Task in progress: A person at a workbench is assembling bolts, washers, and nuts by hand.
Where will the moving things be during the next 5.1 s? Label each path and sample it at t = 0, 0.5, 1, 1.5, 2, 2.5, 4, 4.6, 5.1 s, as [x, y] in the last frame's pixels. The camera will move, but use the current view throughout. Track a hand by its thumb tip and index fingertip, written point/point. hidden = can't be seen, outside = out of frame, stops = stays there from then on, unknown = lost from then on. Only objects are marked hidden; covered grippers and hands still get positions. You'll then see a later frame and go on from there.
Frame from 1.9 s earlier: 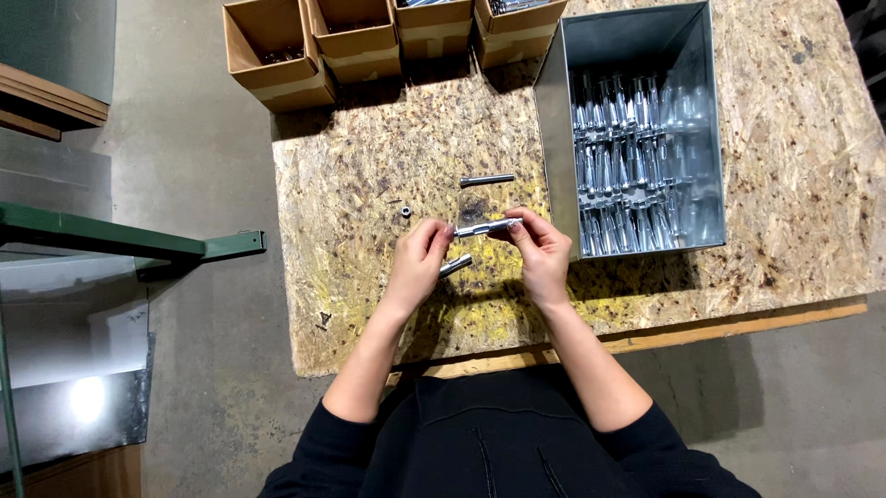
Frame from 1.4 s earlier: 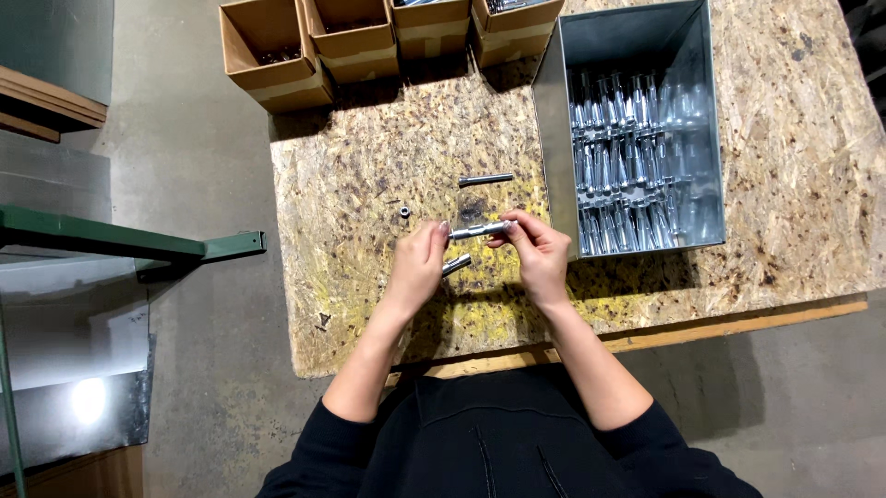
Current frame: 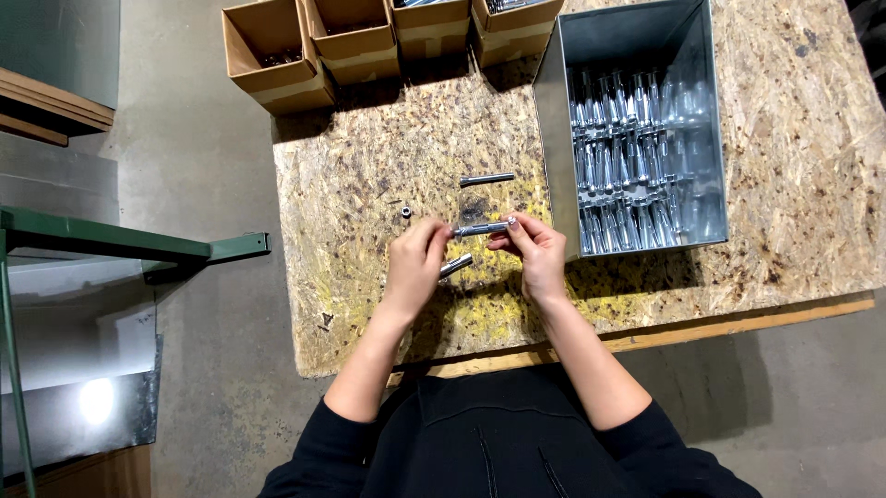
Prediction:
assembled sleeve anchor bolt with nut: [482, 228] [485, 230] [491, 230] [514, 233] [555, 219] [612, 178] hidden hidden hidden
long steel bolt: [486, 178] [486, 178] [486, 178] [486, 178] [486, 178] [486, 178] [491, 176] [504, 230] [534, 228]
steel anchor sleeve: [455, 264] [455, 264] [455, 264] [455, 264] [455, 264] [455, 264] hidden hidden [451, 241]
left hand: [451, 232]/[452, 236] [458, 241]/[462, 228] [461, 235]/[465, 221] [479, 236]/[483, 241] [525, 225]/[528, 226] [602, 182]/[613, 168] [477, 186]/[482, 176] [481, 259]/[463, 244] [456, 249]/[450, 238]
right hand: [513, 220]/[505, 216] [516, 222]/[509, 218] [524, 224]/[517, 221] [548, 224]/[542, 218] [593, 209]/[581, 209] [617, 203]/[599, 167] [533, 244]/[524, 237] [522, 241]/[514, 234] [551, 243]/[538, 238]

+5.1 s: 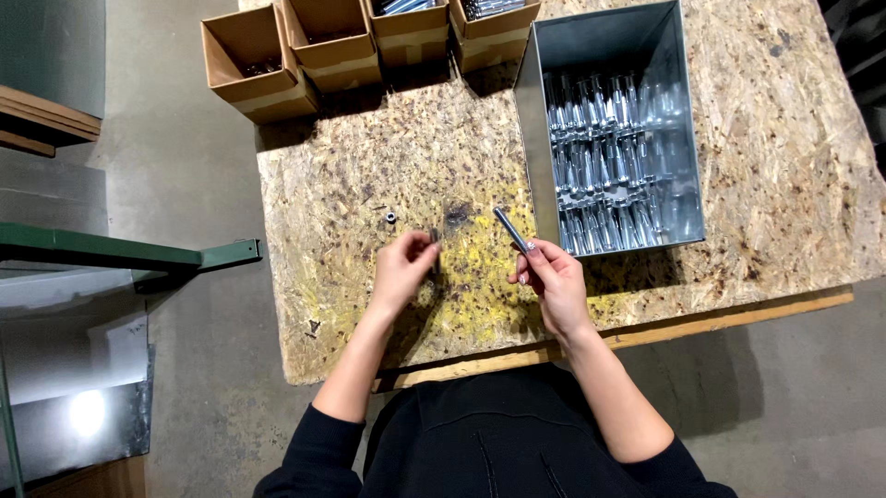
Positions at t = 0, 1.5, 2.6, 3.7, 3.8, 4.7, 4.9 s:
long steel bolt: [514, 232] [446, 264] [439, 257] [457, 242] [461, 238] [475, 244] [473, 247]
steel anchor sleeve: [435, 246] [438, 262] [441, 257] [459, 242] [461, 238] [476, 244] [475, 247]
flat steel washer: [373, 317] [373, 317] [398, 255] [446, 239] [450, 235] [455, 244] [457, 244]
steel hex nut: [390, 217] [390, 217] [390, 217] [391, 215] [392, 212] [448, 243] [453, 242]
left hand: [440, 253]/[434, 243] [453, 270]/[440, 257] [397, 261]/[395, 253] [400, 223]/[392, 216] [407, 214]/[400, 208] [450, 247]/[451, 245] [451, 245]/[457, 224]
right hand: [531, 246]/[519, 242] [466, 267]/[453, 259] [466, 258]/[453, 252] [483, 248]/[467, 241] [482, 246]/[470, 240] [492, 247]/[486, 241] [496, 249]/[487, 247]

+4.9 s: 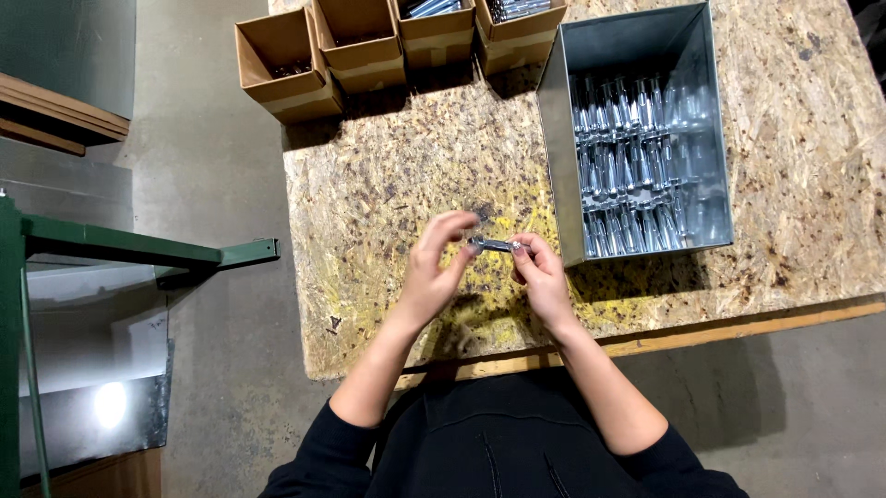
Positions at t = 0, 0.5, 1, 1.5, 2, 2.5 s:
long steel bolt: [498, 245] [507, 247] [568, 235] [660, 194] [726, 137] hidden
steel anchor sleeve: [500, 245] [509, 247] [566, 235] [660, 194] [726, 137] hidden
steel hex nut: [476, 241] [486, 243] [543, 231] [635, 190] hidden hidden
left hand: [476, 243]/[482, 222] [490, 245]/[489, 241] [553, 229]/[550, 229] [651, 179]/[644, 175] [730, 118]/[717, 110] [640, 149]/[644, 132]
right hand: [519, 248]/[509, 246] [530, 251]/[522, 247] [584, 238]/[573, 233] [671, 200]/[653, 197] [747, 155]/[725, 137] [846, 151]/[847, 133]

